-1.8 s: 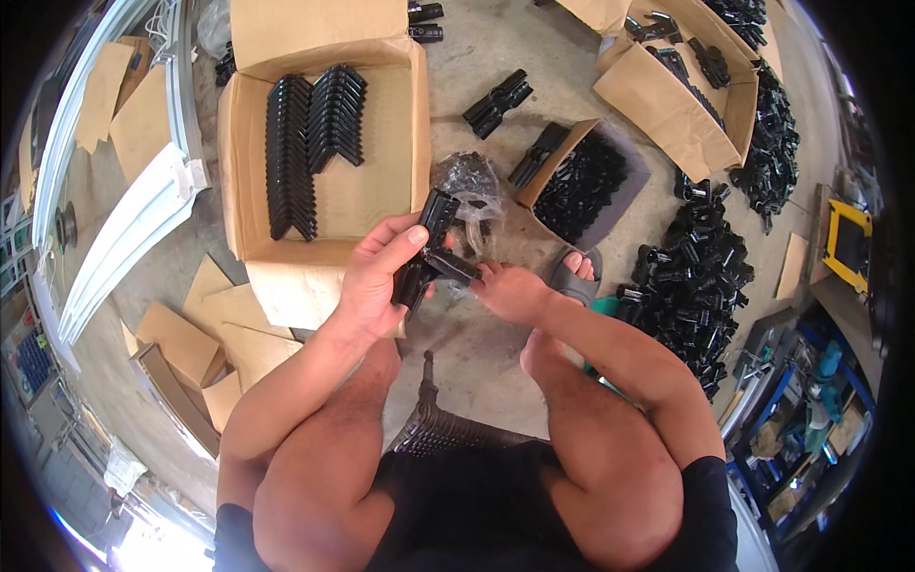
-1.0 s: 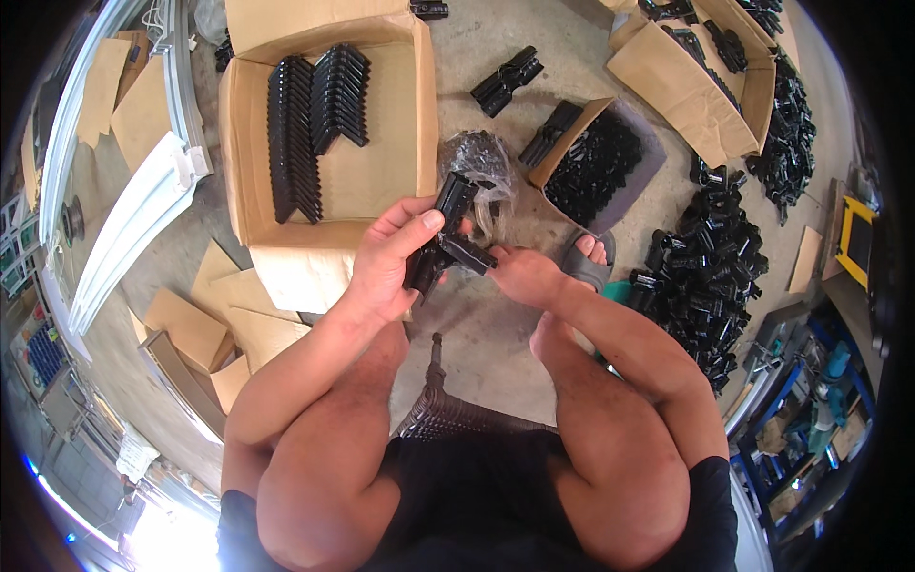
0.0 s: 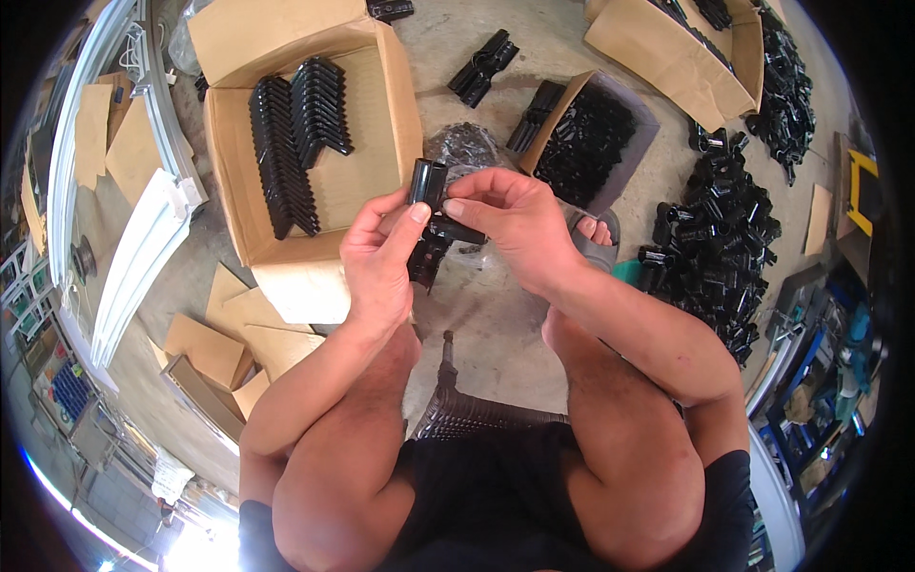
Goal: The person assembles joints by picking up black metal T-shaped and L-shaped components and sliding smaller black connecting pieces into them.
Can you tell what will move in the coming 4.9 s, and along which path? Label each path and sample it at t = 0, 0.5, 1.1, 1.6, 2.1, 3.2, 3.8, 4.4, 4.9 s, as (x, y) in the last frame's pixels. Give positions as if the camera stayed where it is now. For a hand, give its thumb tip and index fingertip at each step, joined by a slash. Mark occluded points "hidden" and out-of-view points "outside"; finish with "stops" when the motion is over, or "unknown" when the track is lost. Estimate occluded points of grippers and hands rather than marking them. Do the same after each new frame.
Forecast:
black metal T-shaped joint assembly: (433, 225) (436, 226) (438, 228) (445, 227) (449, 229) (453, 233) stops
left hand: (412, 208)/(413, 187) (422, 215)/(415, 190) (424, 212)/(420, 190) (431, 211)/(427, 191) (435, 212)/(431, 191) (439, 215)/(437, 194) (442, 218)/(439, 194) (447, 214)/(438, 199) (445, 218)/(439, 210)
right hand: (452, 207)/(452, 196) (450, 209)/(452, 196) (453, 211)/(451, 213) (460, 213)/(465, 211) (465, 220)/(466, 221) (473, 216)/(480, 217) stops

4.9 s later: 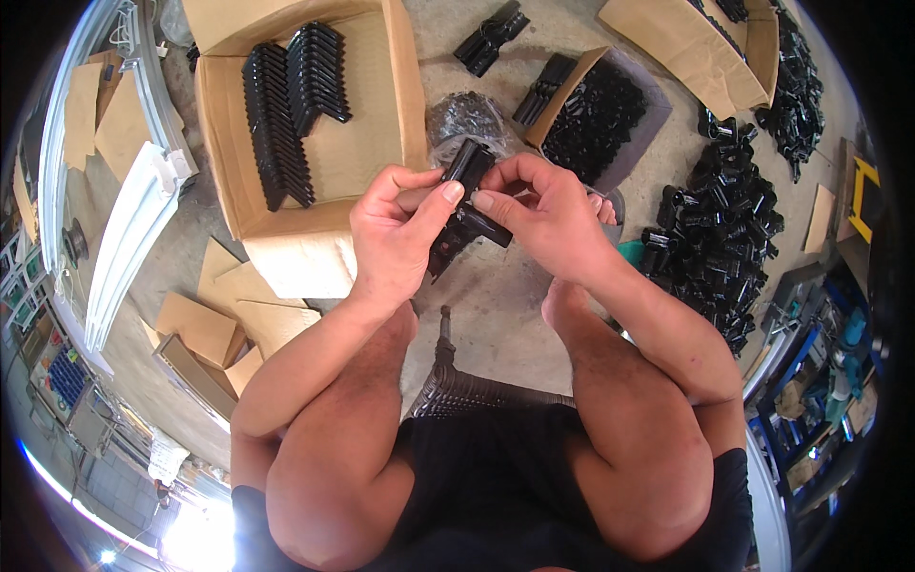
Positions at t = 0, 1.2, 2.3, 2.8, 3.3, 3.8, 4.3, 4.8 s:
black metal T-shaped joint assembly: (462, 209) (451, 195) (456, 192) (473, 208) (448, 231) (430, 221) (443, 222) (471, 200)
left hand: (450, 189)/(443, 180) (436, 171)/(432, 170) (456, 225)/(452, 173) (469, 238)/(447, 150) (442, 218)/(451, 195) (424, 212)/(434, 189) (454, 239)/(449, 210) (467, 228)/(470, 154)
right hand: (481, 191)/(487, 194) (472, 214)/(475, 193) (482, 193)/(481, 152) (467, 231)/(464, 188) (483, 187)/(471, 180) (575, 117)/(579, 117) (578, 132)/(574, 117) (513, 205)/(502, 186)

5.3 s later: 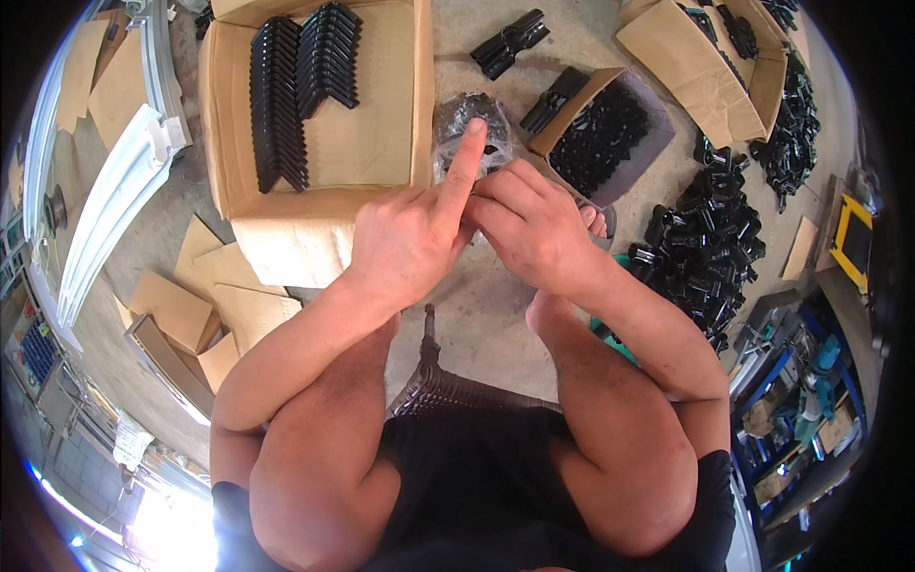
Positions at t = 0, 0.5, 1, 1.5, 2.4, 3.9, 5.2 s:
black metal T-shaped joint assembly: (469, 214) (465, 204) (464, 207) (455, 188) (437, 205) (439, 197) (440, 190)
left hand: (456, 222)/(476, 127) (452, 223)/(468, 125) (455, 221)/(468, 119) (466, 205)/(436, 144) (431, 181)/(419, 174) (428, 169)/(430, 169) (422, 173)/(431, 149)
right hand: (487, 227)/(474, 210) (481, 221)/(469, 199) (479, 221)/(467, 199) (513, 174)/(512, 154) (495, 197)/(493, 187) (482, 161)/(476, 153) (469, 217)/(479, 198)

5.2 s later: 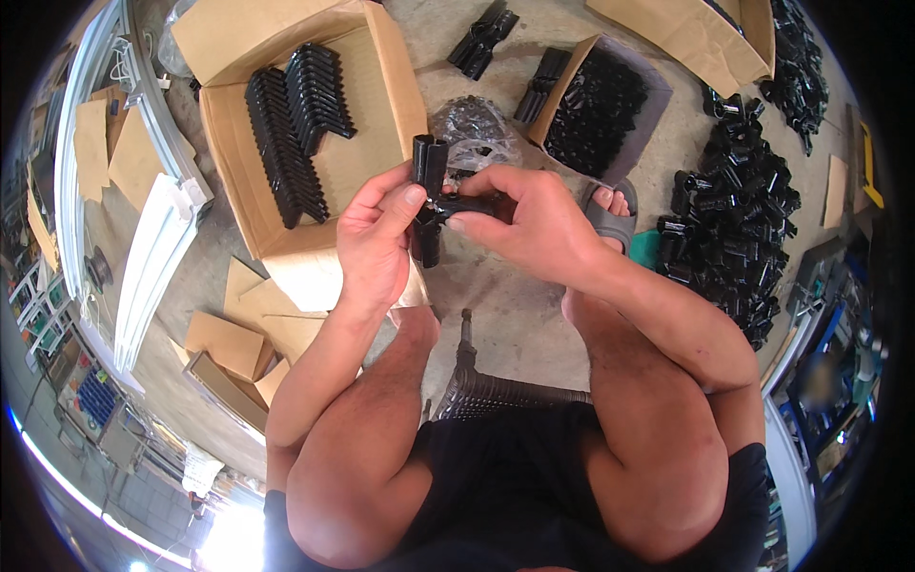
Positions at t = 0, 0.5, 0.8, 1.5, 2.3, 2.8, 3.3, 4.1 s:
black metal T-shaped joint assembly: (433, 203) (432, 206) (430, 207) (436, 205) (443, 203) (446, 198) (472, 188) (460, 195)
left hand: (412, 191)/(419, 165) (408, 189)/(417, 169) (407, 191)/(414, 168) (414, 190)/(417, 162) (424, 186)/(421, 162) (427, 182)/(419, 157) (455, 179)/(449, 159) (440, 190)/(433, 164)
right hand: (463, 225)/(474, 203) (465, 219)/(472, 201) (501, 174)/(488, 172) (480, 185)/(470, 176) (471, 179)/(466, 170) (463, 177)/(460, 175) (489, 181)/(486, 174) (474, 188)/(476, 188)

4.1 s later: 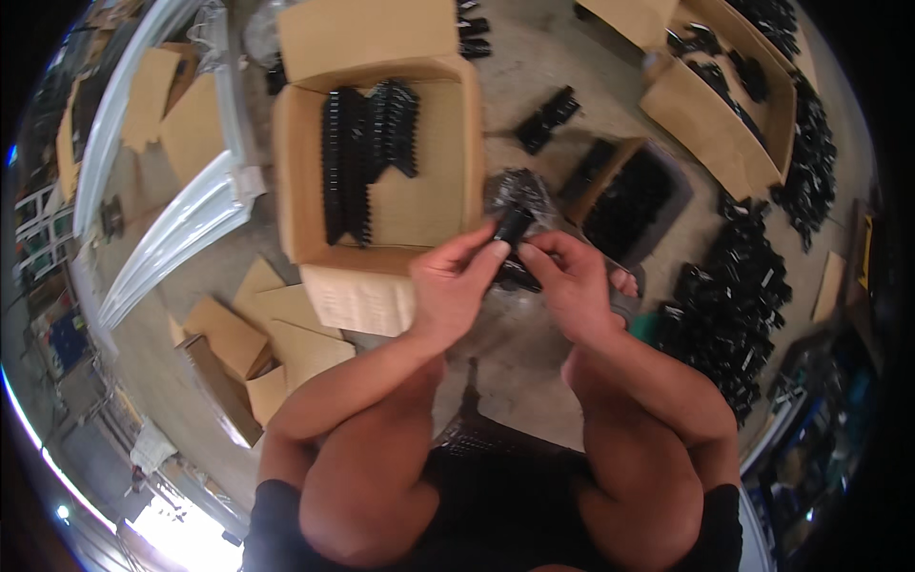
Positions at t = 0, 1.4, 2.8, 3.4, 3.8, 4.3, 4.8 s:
black metal T-shaped joint assembly: (512, 255) (514, 259) (516, 261) (517, 264) (516, 261) (513, 256) (649, 279)
left hand: (498, 247)/(495, 223) (505, 250)/(503, 225) (509, 251)/(508, 229) (508, 252)/(507, 229) (508, 251)/(507, 228) (504, 246)/(502, 222) (460, 231)/(479, 213)
right hand: (525, 252)/(524, 252) (529, 252)/(527, 253) (532, 255)/(533, 254) (533, 251)/(534, 255) (532, 255)/(533, 258) (526, 259)/(526, 249) (668, 307)/(662, 277)

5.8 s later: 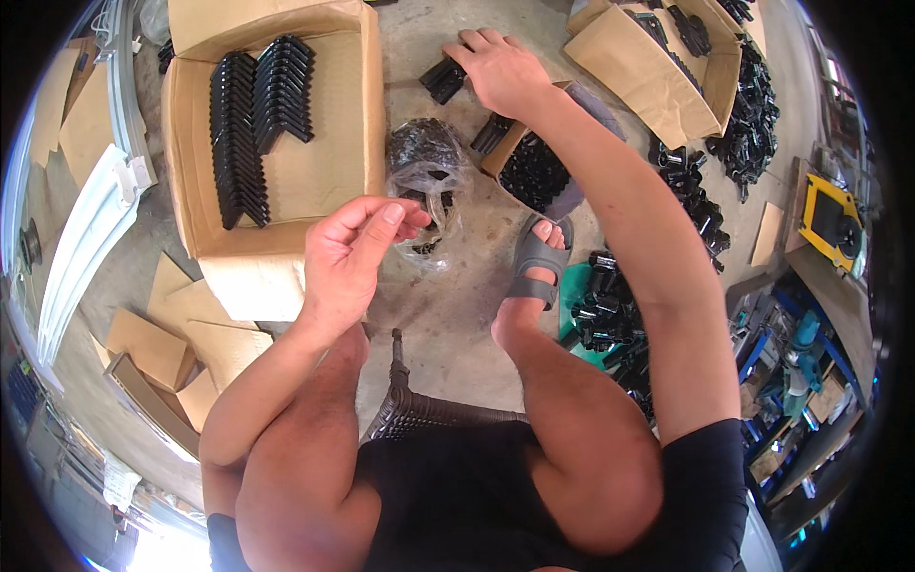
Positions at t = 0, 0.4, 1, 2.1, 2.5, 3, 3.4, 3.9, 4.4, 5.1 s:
black metal L-shaped bracket: hidden hidden hidden (363, 178) (362, 193) (358, 170) (341, 175) (366, 183) (382, 188) (420, 181)
black metal L-shaped bracket: hidden hidden hidden (388, 166) (433, 174) (406, 181) (382, 175) (415, 189) (433, 199) (448, 207)
left hand: (392, 208)/(414, 209) (374, 203)/(397, 204) (370, 182)/(388, 187) (370, 197)/(339, 180) (342, 178)/(357, 165) (359, 187)/(388, 160) (359, 187)/(380, 161) (372, 199)/(398, 166) (415, 225)/(402, 159) (432, 231)/(426, 176)
right hand: (474, 70)/(462, 56) (437, 130)/(445, 122) (432, 209)/(426, 199) (393, 206)/(391, 163) (433, 197)/(425, 156) (437, 218)/(421, 189) (411, 248)/(387, 214) (443, 197)/(445, 180) (444, 208)/(435, 184) (440, 221)/(437, 181)

